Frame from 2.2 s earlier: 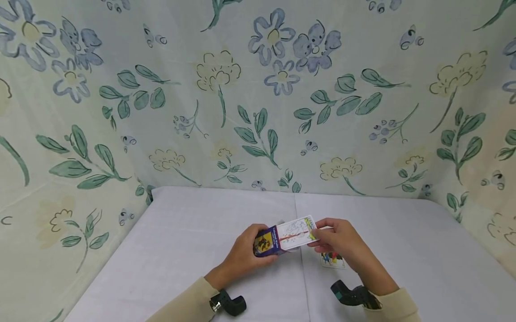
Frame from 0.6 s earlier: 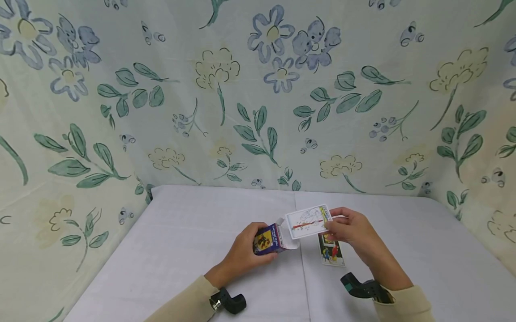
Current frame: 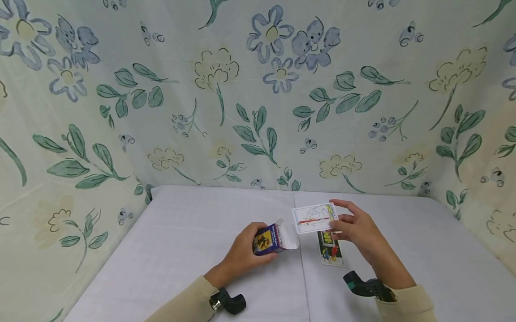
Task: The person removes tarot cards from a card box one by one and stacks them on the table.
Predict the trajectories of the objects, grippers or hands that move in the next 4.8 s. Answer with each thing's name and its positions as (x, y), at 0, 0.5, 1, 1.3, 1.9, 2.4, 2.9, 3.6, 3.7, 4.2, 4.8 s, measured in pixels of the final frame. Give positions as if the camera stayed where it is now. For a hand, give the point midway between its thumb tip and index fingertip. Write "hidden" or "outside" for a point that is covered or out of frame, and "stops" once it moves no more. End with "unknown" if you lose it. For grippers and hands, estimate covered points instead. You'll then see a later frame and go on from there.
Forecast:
white tarot card with a brown wand: (314, 218) (326, 218) (330, 225) (331, 229) (332, 238) (331, 243) (329, 244) stops
right hand: (335, 211) (346, 210) (350, 212) (347, 214) (344, 222) (342, 228) (341, 230) (342, 233) stops

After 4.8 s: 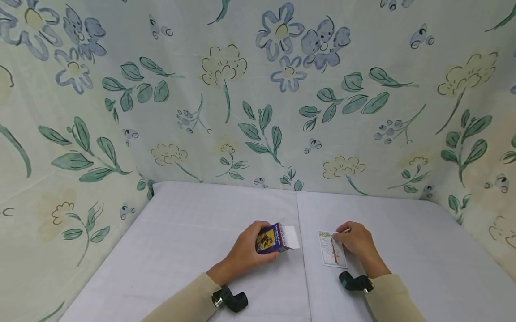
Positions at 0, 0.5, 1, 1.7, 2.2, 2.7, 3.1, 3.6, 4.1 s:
right hand: (343, 236) (343, 237) (343, 236) (334, 223) (320, 220) (310, 225) (305, 228) (299, 234) (293, 239)

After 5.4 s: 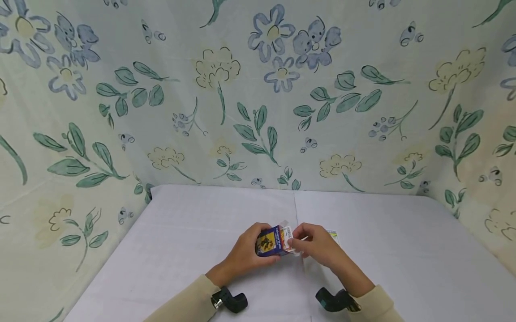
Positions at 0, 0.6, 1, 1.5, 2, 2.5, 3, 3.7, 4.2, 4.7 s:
red and yellow tarot card: (287, 237) (290, 235) (293, 233) (296, 231) (299, 232) (306, 224) (316, 217) (326, 217) (330, 222) (337, 227)
right hand: (294, 241) (302, 236) (308, 230) (315, 226) (315, 224) (324, 218) (336, 211) (347, 210) (348, 210) (351, 212)

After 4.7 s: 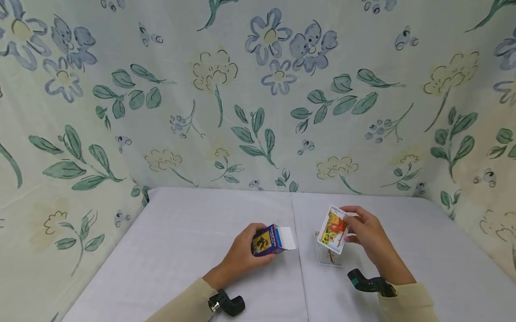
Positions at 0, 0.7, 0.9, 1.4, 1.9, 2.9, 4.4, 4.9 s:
red and yellow tarot card: (334, 229) (334, 236) (333, 238) (332, 244) (330, 246) stops
right hand: (348, 213) (345, 223) (343, 226) (342, 230) (340, 233) (338, 234) stops

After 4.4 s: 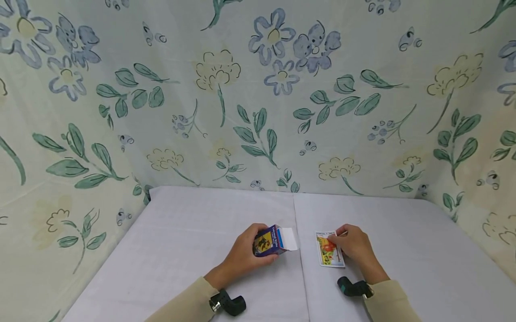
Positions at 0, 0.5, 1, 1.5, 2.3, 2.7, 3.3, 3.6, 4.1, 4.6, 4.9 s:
right hand: (339, 238) (340, 239) (339, 237) (339, 238) (339, 236) (334, 230) (317, 225) (309, 225) (301, 229) (293, 236) (289, 239)

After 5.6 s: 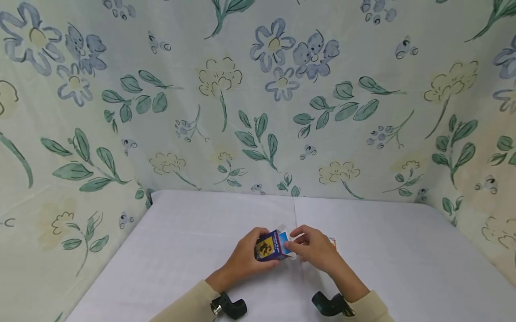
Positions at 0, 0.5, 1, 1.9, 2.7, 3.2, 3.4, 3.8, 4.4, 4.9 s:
sky-blue tarot card: (284, 239) (286, 240) (289, 239) (294, 235) (297, 231) (301, 228) (305, 226) (310, 226) (315, 227) (320, 230)
right hand: (291, 242) (295, 241) (299, 238) (310, 231) (317, 225) (322, 223) (324, 222) (328, 220) (330, 219) (334, 218)

